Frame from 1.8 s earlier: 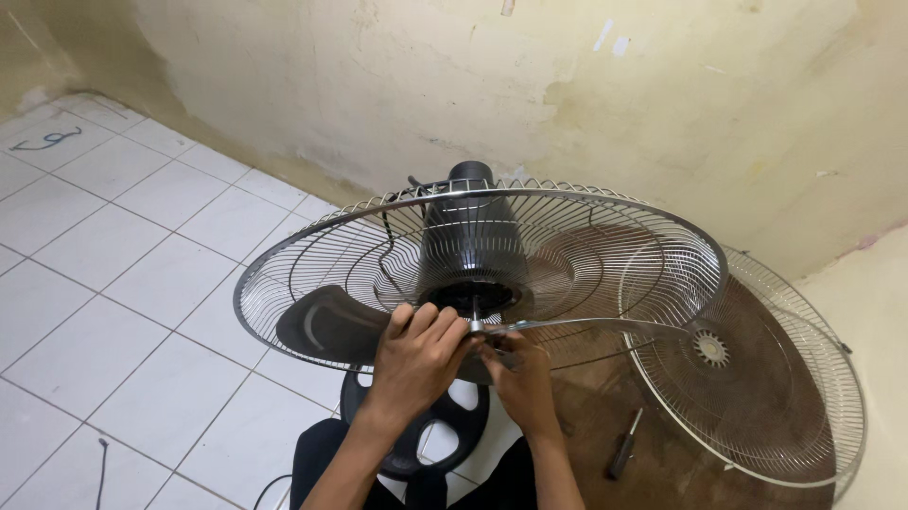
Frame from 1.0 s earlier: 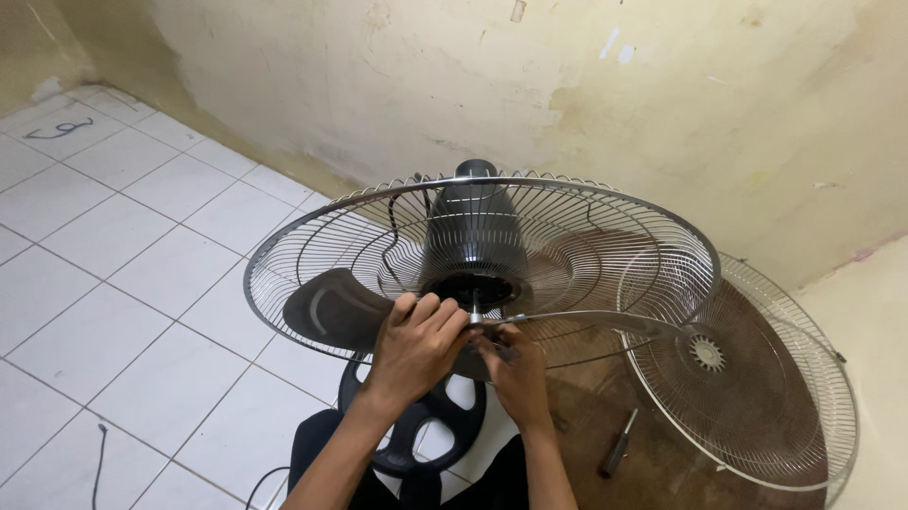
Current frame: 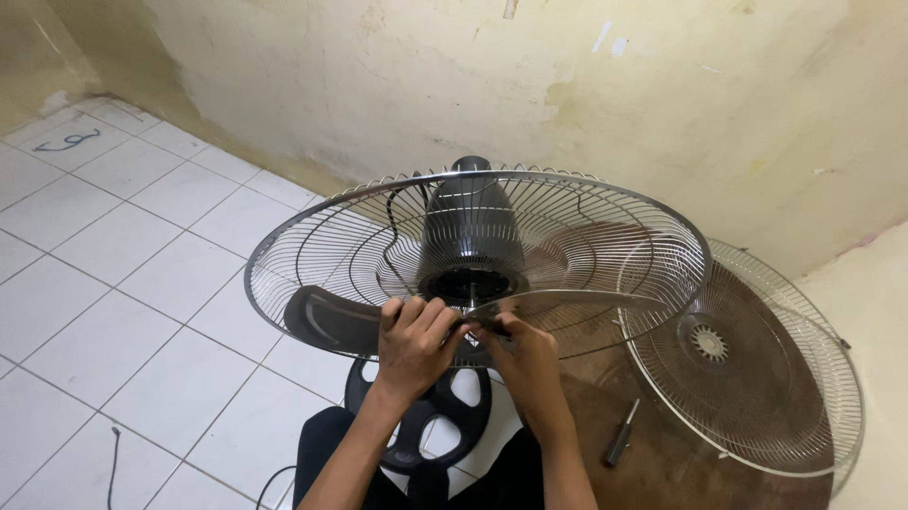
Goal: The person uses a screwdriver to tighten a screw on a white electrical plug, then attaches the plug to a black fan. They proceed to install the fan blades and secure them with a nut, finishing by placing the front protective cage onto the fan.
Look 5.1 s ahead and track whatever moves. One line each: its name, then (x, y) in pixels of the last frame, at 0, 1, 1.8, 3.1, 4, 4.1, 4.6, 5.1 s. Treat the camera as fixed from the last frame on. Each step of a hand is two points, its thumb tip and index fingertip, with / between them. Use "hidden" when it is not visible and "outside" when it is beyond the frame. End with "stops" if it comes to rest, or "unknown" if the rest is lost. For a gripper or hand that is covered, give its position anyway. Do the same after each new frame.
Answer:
left hand: (469, 325)/(452, 322) (465, 320)/(446, 318) (469, 318)/(451, 314) (468, 319)/(454, 317) (443, 319)/(438, 321) (442, 321)/(441, 324) (457, 317)/(446, 321) (466, 314)/(452, 320)

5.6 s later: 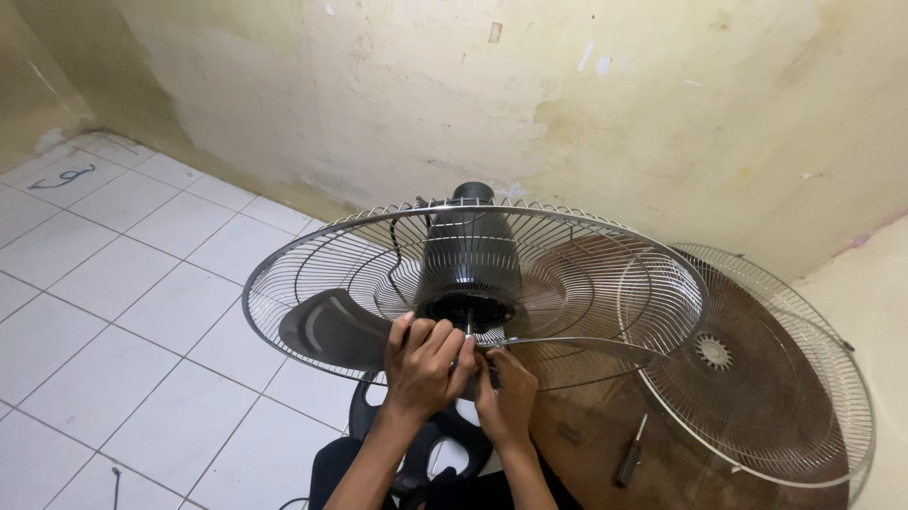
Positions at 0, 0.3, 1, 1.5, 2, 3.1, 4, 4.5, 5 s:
right hand: (477, 356)/(477, 352) (476, 358)/(485, 352) (470, 348)/(479, 344) (480, 353)/(486, 341) (476, 349)/(479, 332) (477, 359)/(476, 345) (474, 361)/(480, 352) (475, 359)/(481, 350) (478, 358)/(486, 347)

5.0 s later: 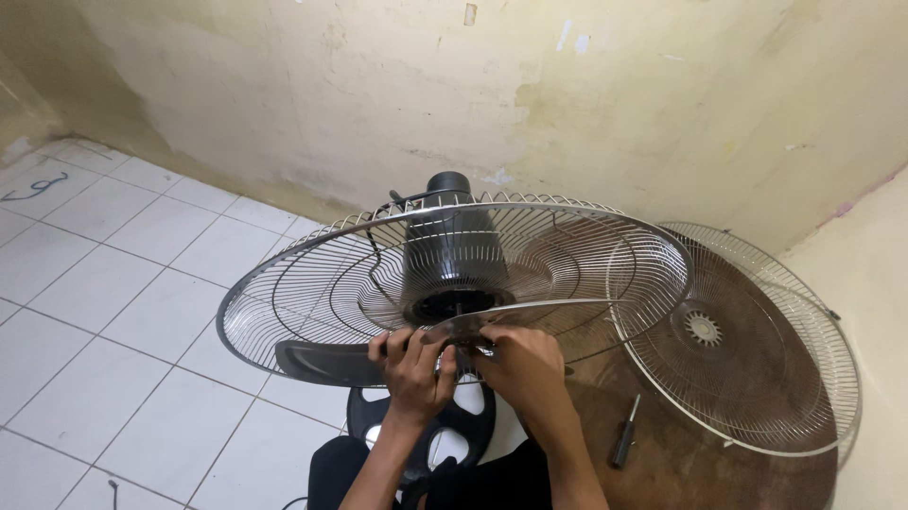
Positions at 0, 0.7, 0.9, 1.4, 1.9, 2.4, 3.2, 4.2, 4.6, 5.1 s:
metal three-blade fan propeller: (458, 339) (462, 334) (455, 335) (451, 331) (448, 331) (453, 330) (454, 319) (456, 328) stops
right hand: (471, 353)/(479, 341) (472, 351)/(475, 341) (482, 351)/(480, 332) (510, 392)/(521, 369) (516, 397)/(526, 373) (515, 398)/(525, 368) (529, 415)/(545, 378) (459, 402)/(498, 323) (466, 394)/(496, 324) (464, 393)/(492, 326)

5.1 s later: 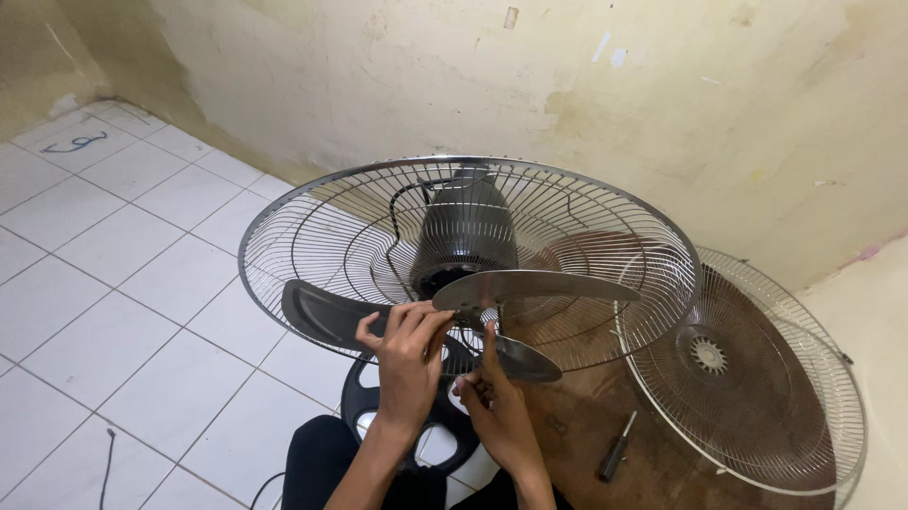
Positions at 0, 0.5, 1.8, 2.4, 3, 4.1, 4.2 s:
metal three-blade fan propeller: (460, 320) (461, 319) (451, 291) (449, 302) (449, 302) (465, 336) (467, 344)
left hand: (449, 327)/(451, 317) (453, 329)/(453, 316) (479, 342)/(447, 292) (462, 384)/(437, 337) (447, 366)/(427, 326) (470, 366)/(449, 316) (479, 373)/(454, 325)
right hand: (459, 387)/(495, 324) (464, 386)/(495, 323) (621, 458)/(635, 445) (611, 446)/(617, 447) (570, 464)/(576, 461) (532, 341)/(537, 323) (533, 350)/(542, 331)

